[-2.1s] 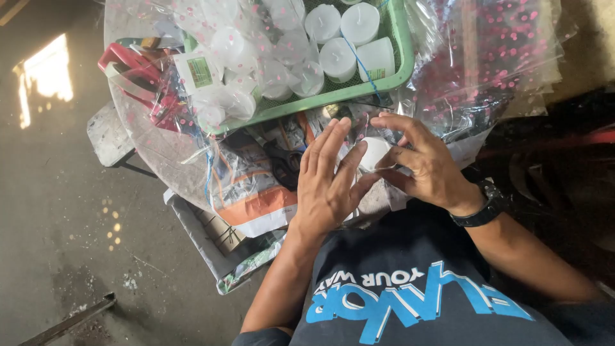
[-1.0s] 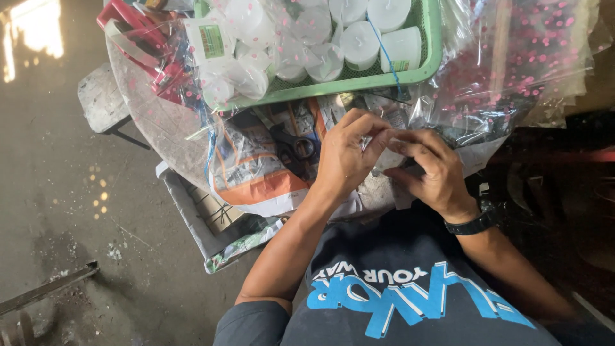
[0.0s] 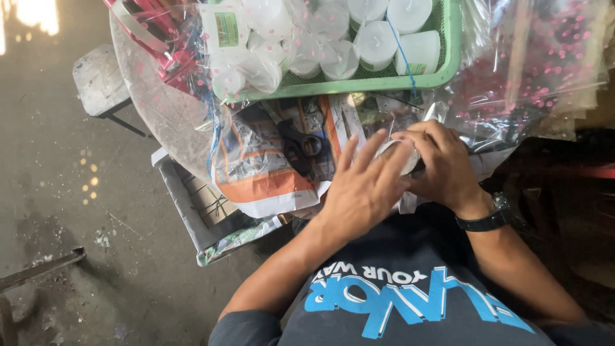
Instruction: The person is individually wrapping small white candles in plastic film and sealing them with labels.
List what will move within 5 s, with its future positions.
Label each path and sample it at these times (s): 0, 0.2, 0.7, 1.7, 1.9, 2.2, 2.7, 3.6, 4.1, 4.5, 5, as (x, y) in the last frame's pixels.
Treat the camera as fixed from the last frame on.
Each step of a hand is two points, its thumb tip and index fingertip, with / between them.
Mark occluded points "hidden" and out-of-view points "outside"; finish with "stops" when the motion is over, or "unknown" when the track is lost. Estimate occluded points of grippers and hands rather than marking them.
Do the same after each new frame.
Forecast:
white candle wrapped in clear film: (398, 157) (396, 157) (388, 148) (396, 145) (395, 146) (402, 148) stops
left hand: (407, 180)/(409, 144) (409, 214)/(410, 183) (92, 67)/(98, 67) (104, 118)/(124, 114) (312, 173)/(327, 171) (394, 172)/(409, 167) (398, 166)/(410, 164) (404, 149)/(406, 145) (408, 144)/(410, 138) (404, 149)/(403, 146) (404, 130)/(401, 128)
right hand: (379, 182)/(397, 136) (386, 180)/(397, 131) (382, 167)/(400, 124) (384, 164)/(411, 111) (389, 169)/(406, 116) (391, 168)/(415, 128) (395, 170)/(412, 142) (393, 164)/(403, 134) (395, 162)/(404, 138) (392, 160)/(400, 123) (396, 161)/(407, 139)

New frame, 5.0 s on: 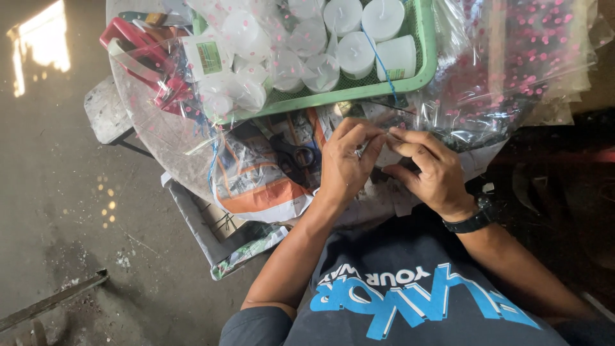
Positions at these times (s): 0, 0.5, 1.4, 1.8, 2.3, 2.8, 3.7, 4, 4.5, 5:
white candle wrapped in clear film: (385, 151) (385, 150) (382, 151) (383, 150) (385, 152) (387, 153) (379, 151) (375, 150) (368, 158) (367, 158)
left hand: (385, 136)/(382, 133) (370, 134)/(370, 130) (385, 156)/(383, 152) (390, 157)/(385, 155) (383, 145)/(382, 143) (383, 136)/(380, 136) (391, 175)/(372, 135) (252, 179)/(257, 141) (127, 98)/(147, 123) (164, 98)/(173, 109)
right hand: (381, 165)/(389, 143) (383, 161)/(388, 143) (381, 165)/(391, 138) (378, 161)/(381, 130) (378, 164)/(381, 138) (378, 164)/(383, 140) (374, 177)/(380, 139) (371, 175)/(392, 128) (366, 172)/(373, 143) (368, 173)/(375, 143)

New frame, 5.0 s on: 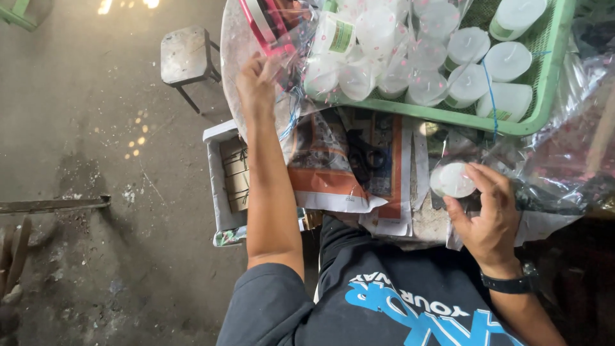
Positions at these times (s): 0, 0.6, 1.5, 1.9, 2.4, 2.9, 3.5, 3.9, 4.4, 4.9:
white candle wrapped in clear film: (454, 180) (464, 172) (474, 173) (474, 173) (477, 175) (463, 171) (559, 94) (529, 36) outside outside
white candle with green label: (516, 15) (516, 15) (516, 15) (516, 15) (516, 15) (516, 15) (516, 15) (516, 15) (516, 15) (520, 31)
left hand: (281, 58)/(284, 71) (351, 136)/(356, 147) (471, 186)/(476, 182) (474, 176)/(475, 166) (478, 163)/(475, 161) (457, 163)/(466, 149) (517, 120)/(526, 90) outside (516, 42)/(525, 33) (550, 15)/outside
right hand: (448, 194)/(470, 168) (454, 192)/(472, 163) (460, 184)/(486, 154) (458, 185)/(483, 147) (459, 183)/(480, 150) (468, 184)/(478, 154) (531, 215)/(582, 156) (491, 214)/(511, 187) outside outside

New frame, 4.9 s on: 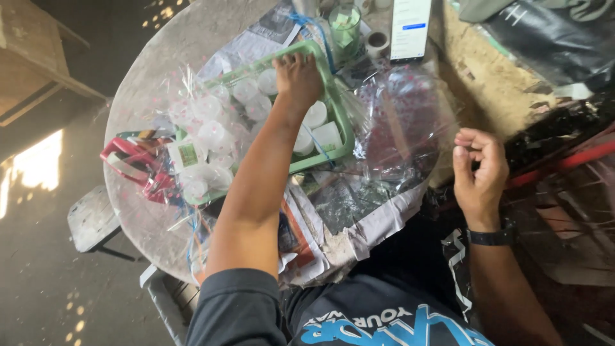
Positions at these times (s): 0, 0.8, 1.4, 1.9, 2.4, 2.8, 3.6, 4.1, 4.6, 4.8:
white candle with green label: (297, 95) (276, 141) (330, 205) (320, 205) (309, 204) (309, 204) (329, 214) (321, 207) stops
clear film sheet with pink dots: (408, 115) (416, 108) (378, 119) (340, 192) (326, 212) (321, 200) (324, 207) (324, 201) stops
left hand: (316, 79)/(310, 53) (287, 162)/(263, 118) (340, 221)/(331, 189) (249, 215)/(314, 187) (204, 220)/(272, 201) (278, 219)/(278, 223) (262, 208)/(266, 206) (252, 202)/(253, 207) stops
right hand: (461, 146)/(463, 135) (455, 96)/(463, 95) (445, 117)/(448, 129) (392, 180)/(387, 189) (377, 190)/(378, 193) (353, 171)/(341, 177) (349, 226)/(327, 198) (363, 196)/(326, 193) (345, 215)/(327, 187) (345, 218)/(327, 188)

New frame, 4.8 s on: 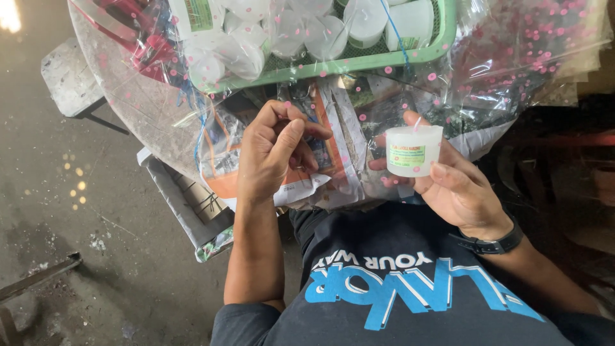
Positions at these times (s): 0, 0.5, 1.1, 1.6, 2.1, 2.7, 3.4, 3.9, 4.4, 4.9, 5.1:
white candle with green label: (413, 151) (410, 156) (394, 182) (394, 177) (385, 168) (400, 191) (395, 182) (460, 167) (451, 175) (439, 184) (425, 179)
clear film sheet with pink dots: (406, 135) (404, 137) (398, 143) (398, 143) (385, 144) (395, 222) (391, 212) (444, 145) (455, 142) (466, 145) (458, 140)
left hand: (300, 120)/(296, 125) (280, 121)/(282, 106) (118, 40)/(130, 75) (157, 72)/(171, 76) (80, 129)/(103, 122) (406, 201)/(411, 198) (400, 186)/(398, 166) (339, 179)/(337, 116) (364, 140)/(381, 120) (366, 109)/(335, 47) (386, 105)/(346, 47)
right hand: (432, 169)/(408, 115) (431, 176)/(407, 124) (425, 188)/(396, 139) (424, 182)/(395, 141) (408, 181)/(386, 130) (403, 203)/(393, 195) (392, 201)/(377, 150) (486, 202)/(424, 123) (487, 195)/(439, 127) (484, 205)/(430, 135) (478, 190)/(421, 139)

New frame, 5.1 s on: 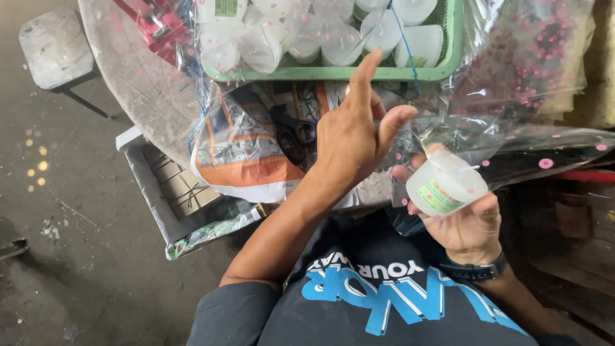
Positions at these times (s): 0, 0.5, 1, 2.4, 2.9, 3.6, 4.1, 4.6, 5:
white candle with green label: (446, 185) (439, 180) (456, 179) (442, 156) (443, 163) (477, 163) (467, 161) (445, 159) (437, 161)
clear film sheet with pink dots: (471, 154) (463, 150) (470, 135) (463, 121) (455, 132) (475, 129) (462, 125) (466, 114) (450, 115)
left hand: (410, 112)/(375, 54) (428, 110)/(380, 51) (410, 150)/(419, 138) (427, 164)/(409, 163) (415, 184)/(402, 181) (156, 48)/(141, 31) (100, 32)/(98, 60) (53, 92)/(79, 86) (413, 193)/(393, 187)
right hand: (489, 201)/(432, 150) (478, 205)/(423, 145) (505, 188)/(445, 150) (444, 170)/(429, 137) (433, 188)/(441, 139) (472, 185)/(467, 135) (466, 184)/(463, 132) (452, 177)/(429, 136) (431, 183)/(436, 129)

